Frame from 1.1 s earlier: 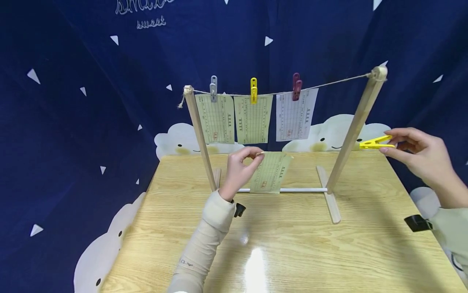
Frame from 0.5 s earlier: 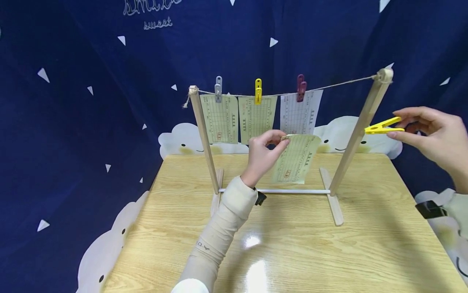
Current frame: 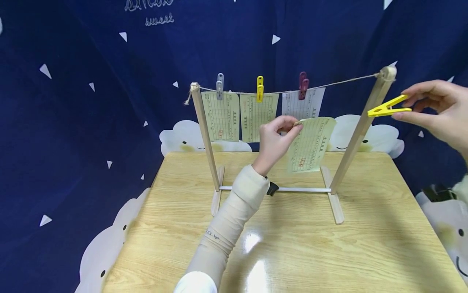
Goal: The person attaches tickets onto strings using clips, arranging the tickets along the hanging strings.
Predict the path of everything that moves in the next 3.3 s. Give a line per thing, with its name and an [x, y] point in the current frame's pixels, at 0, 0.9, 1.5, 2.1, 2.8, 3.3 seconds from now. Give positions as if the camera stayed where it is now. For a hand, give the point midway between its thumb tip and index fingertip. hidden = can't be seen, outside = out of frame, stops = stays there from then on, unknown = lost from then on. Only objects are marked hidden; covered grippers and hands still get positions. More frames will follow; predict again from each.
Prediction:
pale green paper ticket: [310, 145] [337, 120] [343, 111] [343, 108] [345, 110] hidden
yellow plastic clothespin: [388, 107] [391, 68] [378, 66] [362, 71] [355, 77] hidden
left hand: [302, 124] [327, 100] [335, 93] stops
right hand: [404, 102] [408, 57] [393, 60] [379, 60] [362, 70] unknown

